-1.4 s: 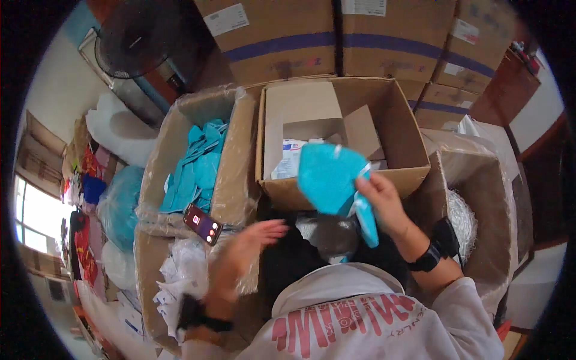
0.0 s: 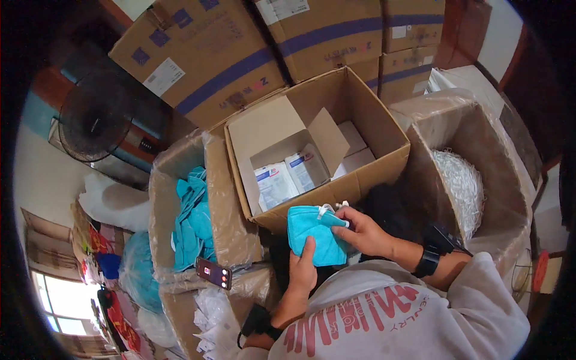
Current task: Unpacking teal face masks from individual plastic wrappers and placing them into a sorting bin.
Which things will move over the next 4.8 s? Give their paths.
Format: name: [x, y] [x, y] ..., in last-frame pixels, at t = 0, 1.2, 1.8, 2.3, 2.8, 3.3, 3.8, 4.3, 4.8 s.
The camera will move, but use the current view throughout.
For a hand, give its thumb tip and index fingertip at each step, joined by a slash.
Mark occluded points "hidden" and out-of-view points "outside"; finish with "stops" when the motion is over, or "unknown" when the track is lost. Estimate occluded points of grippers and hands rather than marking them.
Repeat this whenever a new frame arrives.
pair of teal face masks: [317, 234] [319, 261] [264, 259] [307, 290] [313, 299] [318, 306] [280, 257] [234, 248] [297, 297]
bunch of white elastic straps: [335, 211] hidden [310, 232] [318, 255] [339, 295] [325, 278] [306, 253] [286, 251] [306, 253]
left hand: [309, 239]/[310, 227] [318, 218]/[314, 215] [250, 217]/[255, 222] [322, 262]/[321, 256] [347, 299]/[349, 300] [330, 288]/[331, 295] [242, 198]/[256, 214] [191, 212]/[205, 215] [315, 261]/[316, 249]
right hand: [335, 230]/[335, 224] [315, 242]/[316, 237] [350, 222]/[351, 235] [327, 268]/[328, 268] [363, 297]/[366, 292] [453, 213]/[457, 219] [297, 212]/[293, 246] [324, 256]/[334, 269] [314, 261]/[319, 261]

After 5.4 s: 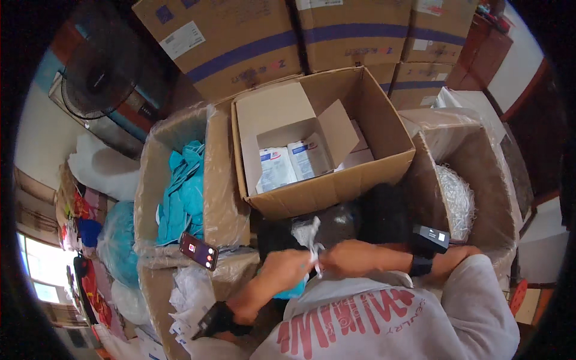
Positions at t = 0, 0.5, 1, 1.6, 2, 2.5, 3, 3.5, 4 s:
pair of teal face masks: [292, 288] [290, 300] [293, 297] [284, 272] [292, 273] [290, 212] [283, 198] [285, 207] [275, 194]
bunch of white elastic straps: [311, 241] [343, 286] [317, 257] [304, 269] [297, 273] [298, 216] [312, 212] [313, 199] hidden
left hand: [313, 265]/[311, 258] [341, 308]/[342, 299] [316, 271]/[318, 262] [277, 225]/[284, 235] [276, 215]/[285, 234] [271, 178]/[283, 193] [233, 164]/[254, 171] [249, 178]/[259, 180] [232, 165]/[243, 169]
right hand: [327, 270]/[328, 267] [389, 296]/[389, 296] [376, 217]/[372, 227] [298, 258]/[285, 243] [289, 258]/[287, 260] [273, 256]/[281, 253] [307, 180]/[296, 195] [312, 205]/[308, 201] [256, 300]/[253, 290]

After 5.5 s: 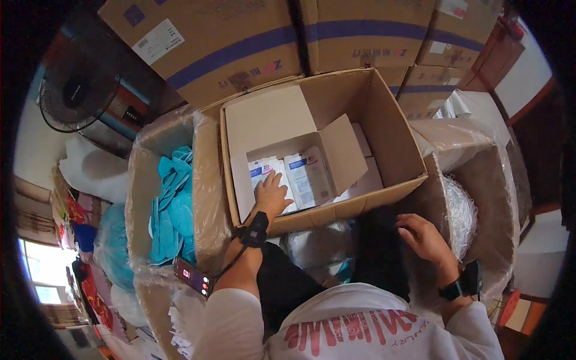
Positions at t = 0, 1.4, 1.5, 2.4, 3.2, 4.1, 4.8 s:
white printed plastic wrapper: [269, 183] [314, 267] [317, 269] [293, 307] [291, 309] [287, 291] [270, 304]
teal face mask: hidden hidden hidden hidden hidden [305, 277] [348, 303]
left hand: [286, 202]/[283, 195] [292, 247]/[281, 224] [300, 249]/[302, 230] [313, 284]/[313, 278] [293, 266]/[296, 269] [276, 255]/[277, 251] [249, 263]/[254, 258]
right hand: [403, 233]/[401, 225] [350, 253]/[341, 237] [355, 260]/[345, 245] [321, 286]/[326, 280] [313, 303]/[316, 296] [311, 282]/[310, 272] [319, 282]/[318, 270]

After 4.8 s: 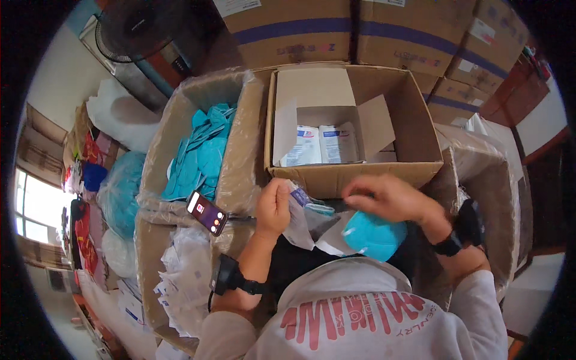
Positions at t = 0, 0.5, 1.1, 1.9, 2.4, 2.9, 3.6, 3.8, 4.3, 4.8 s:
white printed plastic wrapper: [302, 218] [313, 222] [323, 220] [199, 266] hidden hidden hidden hidden hidden hidden
teal face mask: [374, 235] [359, 247] [378, 232] [410, 209] [425, 174] [394, 152] [354, 182] [353, 186] [352, 199] [364, 192]
teal face mask: [319, 209] [334, 196] [353, 181] [400, 139] [336, 161] [344, 181] [350, 185] [351, 188] [349, 201] [361, 194]
bunch of white elastic straps: hidden hidden hidden hidden hidden hidden [400, 200] [379, 174] [375, 199] [368, 200]
left hand: [285, 184]/[288, 185] [307, 188]/[307, 188] [300, 180]/[302, 180] [173, 213]/[171, 202] [333, 162]/[333, 157] [326, 176]/[336, 172] [334, 180]/[341, 173] [348, 185]/[348, 176] [339, 192]/[346, 191] [341, 169]/[339, 146]
right hand: [353, 204]/[351, 198] [334, 222]/[335, 216] [378, 181]/[373, 190] [424, 159]/[415, 161] [444, 176]/[432, 171] [415, 167]/[412, 156] [377, 205]/[370, 194] [373, 213]/[368, 202] [401, 193]/[404, 168] [371, 204]/[381, 199]

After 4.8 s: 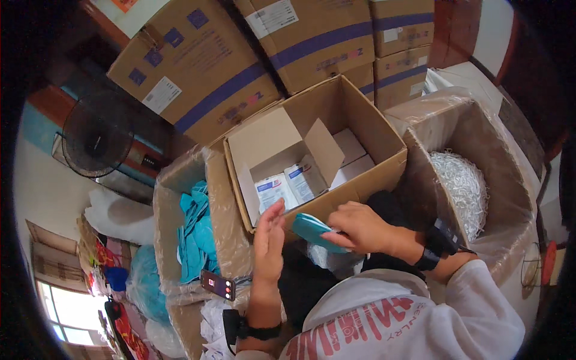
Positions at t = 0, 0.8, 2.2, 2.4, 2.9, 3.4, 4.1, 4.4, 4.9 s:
teal face mask: [317, 231] [273, 266] hidden hidden [288, 254] [241, 239] [257, 272] [307, 292] [300, 296]
teal face mask: [315, 234] [271, 268] hidden hidden [292, 255] [247, 240] [258, 274] [308, 294] [301, 297]
bunch of white elastic straps: [331, 231] [318, 239] [347, 309] [347, 305] [306, 247] [296, 248] [299, 257] [308, 253] [306, 262]
left hand: [284, 224]/[279, 202] [272, 225]/[276, 225] [349, 313]/[350, 317] [336, 307]/[339, 312] [249, 192]/[259, 214] [201, 189]/[210, 203] [258, 240]/[257, 239] [321, 258]/[322, 246] [311, 269]/[314, 264]
right hand: [327, 239]/[337, 229] [355, 229]/[358, 240] [386, 297]/[396, 295] [451, 210]/[458, 214] [308, 193]/[301, 210] [303, 238]/[303, 271] [325, 254]/[324, 258] [318, 259]/[314, 252] [323, 262]/[322, 257]

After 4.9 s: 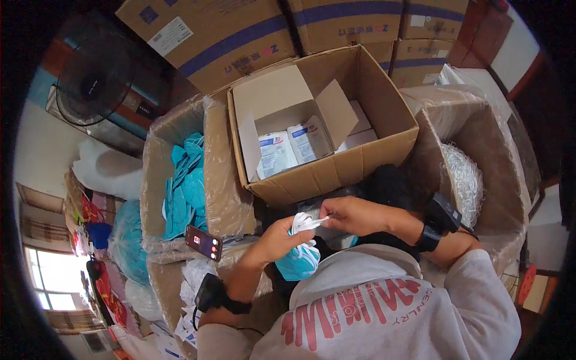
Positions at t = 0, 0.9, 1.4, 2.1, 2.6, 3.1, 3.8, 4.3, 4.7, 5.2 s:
teal face mask: [296, 261] [297, 292] [292, 286] [287, 263] [279, 250] [308, 257] [283, 189] [277, 199] [291, 189] [271, 202]
teal face mask: [298, 263] [297, 293] [292, 287] [287, 265] [281, 252] [309, 258] [286, 187] [278, 196] [293, 190] [273, 200]
bunch of white elastic straps: [307, 224] [315, 261] [341, 275] [308, 217] [296, 241] [296, 239] [305, 151] [299, 197] [255, 210] [481, 107]
left hand: [312, 232]/[315, 227] [325, 261]/[326, 268] [341, 282]/[338, 280] [312, 224]/[307, 220] [283, 199]/[289, 206] [285, 189]/[297, 209] [234, 140]/[253, 157] [237, 157]/[253, 170] [256, 144]/[271, 157] [224, 170]/[244, 179]
right hand: [327, 226]/[325, 220] [324, 270]/[325, 262] [379, 272]/[382, 272] [375, 204]/[371, 211] [302, 223]/[291, 208] [286, 245]/[288, 243] [306, 146]/[297, 153] [298, 210]/[304, 204] [247, 226]/[263, 225] [484, 116]/[479, 125]

